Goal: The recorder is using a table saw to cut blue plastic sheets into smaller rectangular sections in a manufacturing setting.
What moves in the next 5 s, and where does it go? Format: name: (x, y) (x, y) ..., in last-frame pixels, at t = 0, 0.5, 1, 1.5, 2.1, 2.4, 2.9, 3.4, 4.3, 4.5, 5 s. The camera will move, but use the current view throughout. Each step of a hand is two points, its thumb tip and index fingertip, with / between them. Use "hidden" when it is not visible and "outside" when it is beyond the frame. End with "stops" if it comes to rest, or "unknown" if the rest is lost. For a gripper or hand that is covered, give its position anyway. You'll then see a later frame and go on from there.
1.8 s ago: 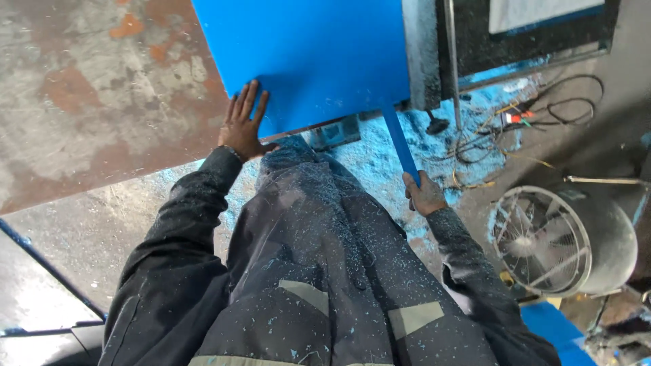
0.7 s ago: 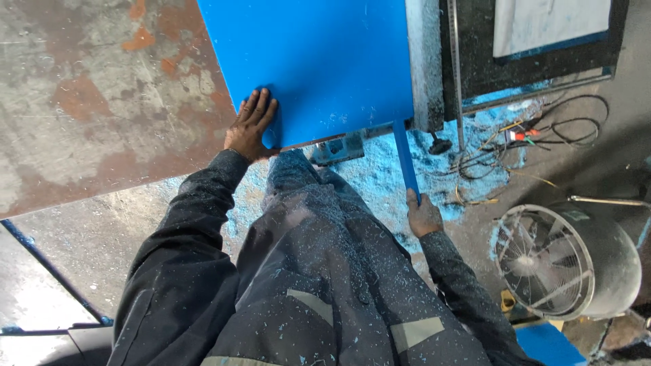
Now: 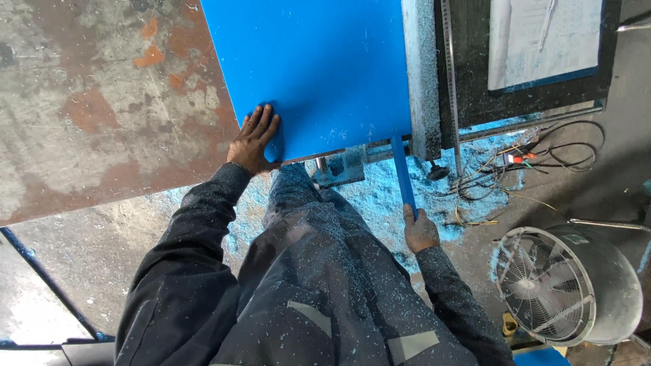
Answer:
blue plastic sheet: (312, 71) (311, 68) (307, 68) (305, 68) (308, 65) (307, 62) (306, 57) stops
blue plastic push stick: (403, 177) (398, 176) (394, 172) (395, 157) (395, 151) (395, 148) (396, 143) (396, 140) (397, 130) (397, 128) (395, 123)
left hand: (281, 166)/(279, 116) (279, 163)/(277, 114) (275, 162)/(273, 108) (276, 152)/(268, 97) (275, 144)/(266, 87) (274, 144)/(266, 85) (275, 139)/(263, 79) (276, 135)/(262, 73) (272, 122)/(260, 60) (271, 119)/(259, 56) (268, 113)/(256, 49)
right hand: (407, 210)/(414, 214) (399, 209)/(406, 215) (394, 203)/(400, 213) (396, 190)/(403, 200) (396, 185)/(407, 191) (397, 183)/(413, 185) (396, 177)/(405, 190) (398, 172)/(408, 182) (397, 164)/(407, 176) (398, 161)/(407, 172) (396, 154)/(404, 166)

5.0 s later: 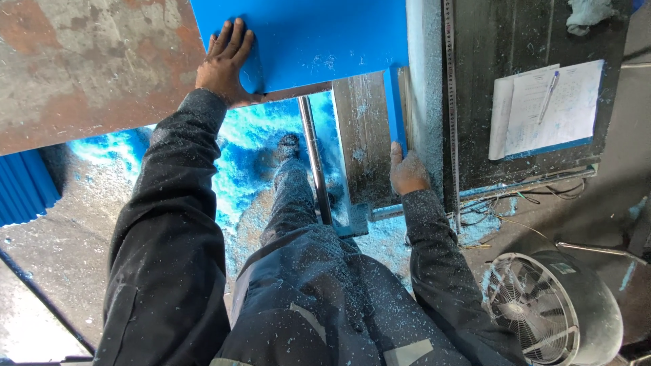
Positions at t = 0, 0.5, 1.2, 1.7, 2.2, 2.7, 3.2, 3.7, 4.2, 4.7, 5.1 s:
blue plastic sheet: (304, 39) (305, 40) (313, 42) (315, 36) (303, 31) (295, 45) (300, 60) (291, 45) (281, 35) (275, 55) (282, 65)
blue plastic push stick: (395, 113) (396, 104) (397, 99) (399, 88) (405, 46) (436, 114) (370, 187) (358, 186) (365, 206) (369, 202) (417, 177)
left hand: (263, 101)/(251, 32) (259, 93)/(248, 22) (259, 81)/(250, 10) (258, 73)/(251, 7) (257, 68)/(249, 4) (267, 89)/(246, 31) (281, 116)/(254, 66) (243, 102)/(226, 90) (225, 52)/(236, 43) (231, 108)/(239, 97) (241, 139)/(249, 133)
right hand: (396, 144)/(404, 159) (396, 140)/(404, 156) (395, 136)/(401, 150) (396, 126)/(400, 144) (408, 80)/(416, 102) (438, 155)/(425, 175) (378, 221)/(370, 233) (363, 226)/(359, 234) (369, 245)/(363, 253) (363, 244)/(364, 249) (389, 218)/(394, 220)

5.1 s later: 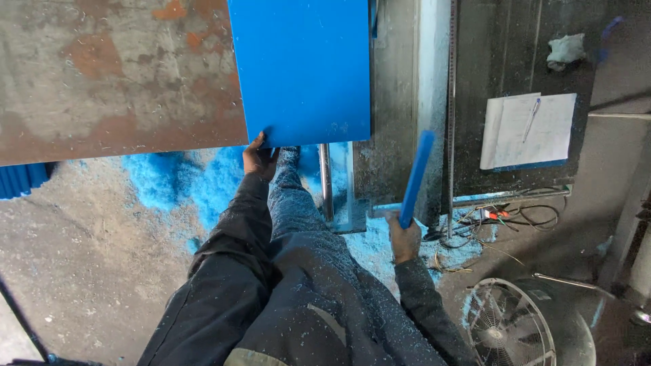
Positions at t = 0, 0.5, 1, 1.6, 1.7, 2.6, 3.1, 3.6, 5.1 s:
blue plastic sheet: (302, 69) (306, 85) (309, 104) (354, 92) (351, 92) (349, 93) (348, 93) (352, 96) (340, 70)
blue plastic push stick: (416, 179) (376, 164) (375, 154) (365, 148) (366, 146) (370, 142) (369, 142) (389, 171) (394, 173)
left hand: (259, 133)/(265, 128) (259, 162)/(266, 161) (259, 119)/(244, 118) (315, 109)/(290, 96) (312, 111)/(287, 99) (308, 111)/(284, 93) (308, 113)/(283, 92) (303, 119)/(286, 92) (305, 151)/(296, 100)
right hand: (390, 213)/(393, 216) (369, 199)/(376, 207) (370, 189)/(379, 183) (359, 184)/(371, 178) (360, 183)/(375, 175) (359, 178)/(376, 174) (358, 179)/(370, 173) (388, 204)/(390, 209) (399, 202)/(394, 220)

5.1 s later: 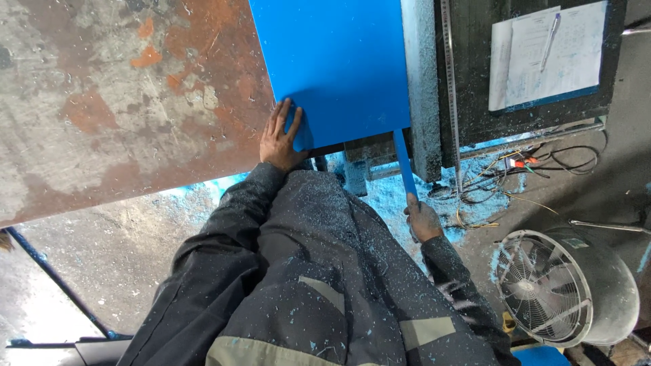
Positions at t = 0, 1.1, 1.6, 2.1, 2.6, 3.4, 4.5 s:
blue plastic sheet: (336, 67) (371, 11) (393, 27) (323, 94) (296, 37) (319, 24) (319, 92)
blue plastic push stick: (405, 168) (390, 112) (389, 122) (357, 160) (375, 152) (390, 130) hidden
right hand: (409, 199)/(409, 217) (382, 140)/(376, 156) (379, 146)/(370, 166) (355, 183)/(354, 204) (377, 187)/(376, 177) (390, 159)/(392, 182) (324, 177)/(342, 186)

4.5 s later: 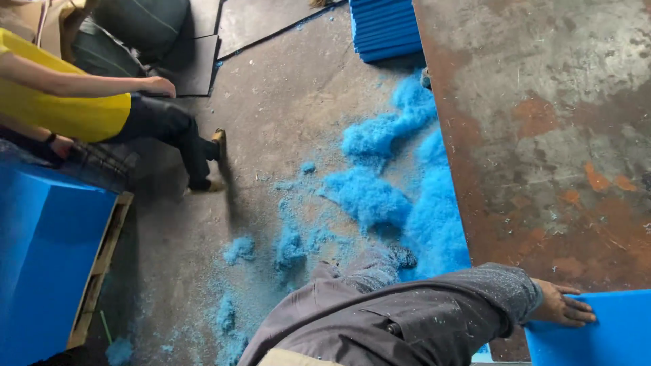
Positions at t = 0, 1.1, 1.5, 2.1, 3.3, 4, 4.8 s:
blue plastic sheet: (595, 330) outside outside outside (642, 292) outside (639, 244)
blue plastic push stick: hidden outside outside outside outside (418, 322) (497, 290)
left hand: (503, 265)/(552, 259) (589, 301)/outside (594, 296)/outside (594, 295)/outside (583, 244)/outside (610, 311)/outside (584, 239)/(621, 179)
right hand: (462, 298)/(447, 311) outside outside outside outside (385, 325)/(366, 315) (454, 289)/(452, 297)

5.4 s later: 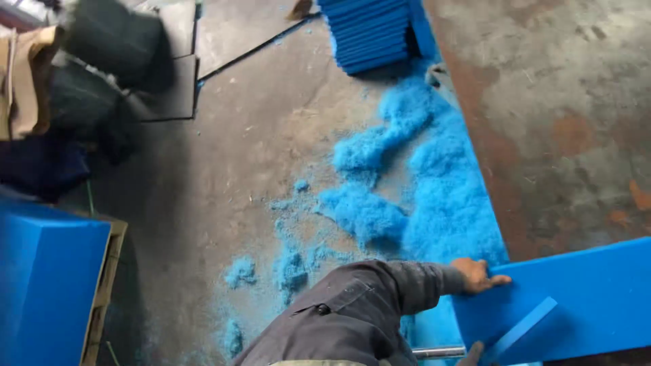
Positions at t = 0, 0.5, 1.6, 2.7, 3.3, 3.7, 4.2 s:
blue plastic sheet: (559, 305) (456, 345) (506, 333) (527, 326) (523, 317) (525, 322) (529, 323)
left hand: (504, 273)/(478, 262) (406, 310)/(379, 311) (453, 299)/(427, 278) (475, 292)/(470, 273) (488, 289)/(494, 266) (462, 305)/(510, 275) (442, 298)/(499, 280)

